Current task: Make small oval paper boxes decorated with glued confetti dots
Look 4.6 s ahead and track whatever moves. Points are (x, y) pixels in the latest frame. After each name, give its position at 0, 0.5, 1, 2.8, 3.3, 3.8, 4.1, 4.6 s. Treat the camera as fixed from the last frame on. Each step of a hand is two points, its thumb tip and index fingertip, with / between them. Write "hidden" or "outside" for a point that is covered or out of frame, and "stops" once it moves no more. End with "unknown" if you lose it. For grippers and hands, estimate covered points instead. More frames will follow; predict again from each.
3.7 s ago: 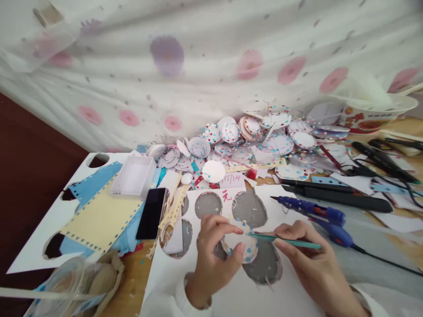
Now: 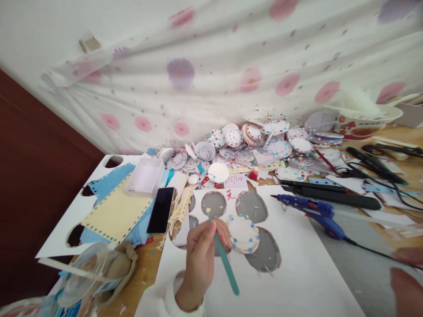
teal tweezers: (223, 255) (236, 248) (238, 247) (238, 245) (227, 241) (220, 257) (269, 279) (298, 235)
blue hot glue gun: (311, 208) (313, 193) (321, 190) hidden (306, 209) stops
left hand: (215, 221)/(227, 249) (234, 220)/(240, 245) (236, 220)/(243, 244) (243, 222)/(245, 248) (226, 214)/(229, 240) (220, 220)/(231, 246) (254, 231)/(267, 253) (230, 214)/(236, 224)

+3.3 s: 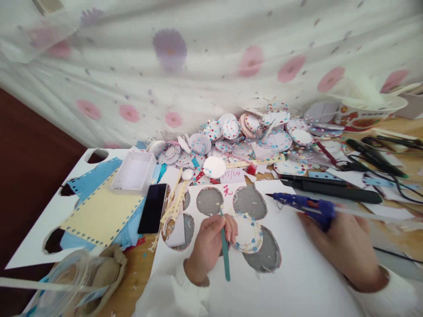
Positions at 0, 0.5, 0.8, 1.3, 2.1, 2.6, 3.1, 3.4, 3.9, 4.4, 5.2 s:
teal tweezers: (225, 247) (218, 268) (273, 290) (305, 239) (275, 222) (274, 223) (274, 223) (273, 224) (274, 224) (283, 234) (277, 234)
oval paper box with blue and yellow dots: (247, 233) (247, 233) (247, 233) (247, 233) (243, 246) stops
left hand: (223, 216)/(227, 244) (218, 224)/(230, 254) (256, 236)/(270, 260) (228, 215)/(235, 226) (235, 225)/(236, 229) stops
right hand: (302, 212)/(313, 214) (332, 240)/(356, 243) (292, 283)/(268, 281) (280, 224)/(288, 234) (265, 221)/(271, 223) (264, 222)/(269, 224) (263, 221)/(269, 224) (263, 221)/(269, 225) (264, 222)/(269, 223) (264, 230)/(267, 233) (260, 233)/(264, 236)

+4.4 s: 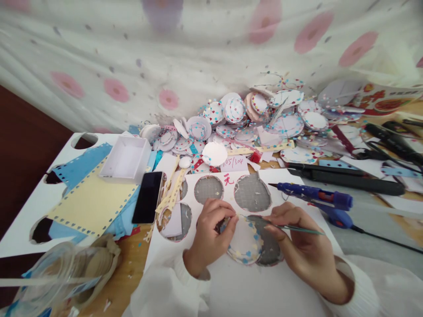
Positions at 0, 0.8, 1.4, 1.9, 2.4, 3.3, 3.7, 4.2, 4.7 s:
teal tweezers: (292, 228) (284, 228) (291, 211) (283, 210) (281, 211) (287, 231) (284, 230) (284, 229) (281, 225)
oval paper box with blue and yellow dots: (244, 241) (242, 240) (247, 250) (247, 250) (247, 250) (241, 271) (237, 272) (237, 269) (236, 266)
left hand: (235, 217)/(238, 222) (236, 216)/(240, 221) (238, 235)/(242, 216) unknown
right hand: (269, 223)/(273, 227) (264, 226)/(269, 230) (280, 208)/(287, 207) (273, 206)/(277, 206) (272, 211)/(279, 207) (267, 224)/(272, 230) (266, 223)/(271, 229) (268, 222)/(271, 229) (267, 218)/(271, 226)

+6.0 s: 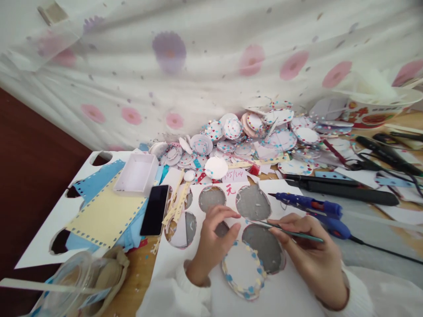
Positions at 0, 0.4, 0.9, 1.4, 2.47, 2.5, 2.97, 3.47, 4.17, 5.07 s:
teal tweezers: (287, 232) (282, 230) (281, 229) (292, 232) (298, 249) (301, 251) (272, 267) (235, 247) (242, 254) (244, 256)
blue hot glue gun: (315, 207) (315, 207) (315, 207) (315, 207) (315, 207) (315, 207) (315, 207) (315, 207) (302, 215) (296, 218)
oval paper box with blue and yellow dots: (243, 268) (243, 268) (243, 268) (243, 268) (243, 235) stops
left hand: (239, 221)/(241, 217) (241, 221)/(244, 222) (241, 220)/(243, 222) (240, 230)/(240, 219) (240, 251)/(235, 203) (242, 251)/(234, 205) (282, 261)/(267, 275) (227, 224)/(224, 229) (243, 236)/(235, 240) (246, 242)/(236, 244)
right hand: (273, 229)/(282, 233) (270, 228)/(280, 232) (268, 227)/(281, 233) (275, 229)/(287, 236) (291, 248)/(283, 249) (293, 249)/(284, 249) (290, 290)/(273, 289) (365, 260)/(362, 252) (289, 221)/(301, 221) (290, 226)/(296, 226)

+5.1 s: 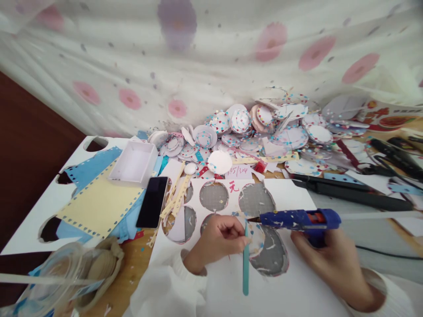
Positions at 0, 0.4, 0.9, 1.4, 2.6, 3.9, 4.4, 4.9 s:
teal tweezers: (246, 257) (246, 258) (246, 257) (242, 259) (307, 236) (280, 227) (286, 230) (283, 237)
blue hot glue gun: (304, 221) (304, 221) (303, 223) (323, 209) (327, 209) stops
oval paper box with blue and yellow dots: (253, 238) (253, 238) (253, 238) (253, 238) (253, 238) (251, 253) stops
left hand: (249, 243)/(238, 244) (249, 242)/(238, 244) (249, 241)/(237, 243) (245, 240)/(236, 242) (221, 203)/(223, 214) (242, 228)/(242, 229) stops
right hand: (296, 228)/(301, 228) (296, 229)/(304, 231) (298, 231)/(304, 229) (310, 208)/(321, 210) (286, 228)/(295, 233) (277, 224)/(279, 230) (283, 228)/(287, 231) (276, 233)/(278, 238)

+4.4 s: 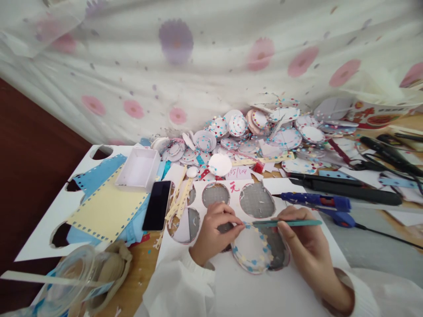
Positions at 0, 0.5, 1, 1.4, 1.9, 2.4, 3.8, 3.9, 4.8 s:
teal tweezers: (284, 224) (282, 230) (282, 232) (278, 232) (278, 233) (287, 220) (267, 214) (268, 215) (268, 217)
left hand: (244, 225)/(244, 225) (244, 225)/(244, 225) (244, 224)/(244, 224) (243, 223)/(244, 225) (244, 223)/(245, 224) (245, 227)/(245, 230) (224, 205)/(231, 206) (225, 204)/(231, 206) (234, 212)/(236, 211)
right hand: (281, 221)/(285, 225) (275, 227)/(277, 231) (271, 232)/(273, 234) (269, 231)/(269, 233) (268, 230)/(268, 234) (274, 219)/(280, 218) (255, 212)/(253, 211) (254, 212)/(253, 211) (260, 217)/(259, 214)

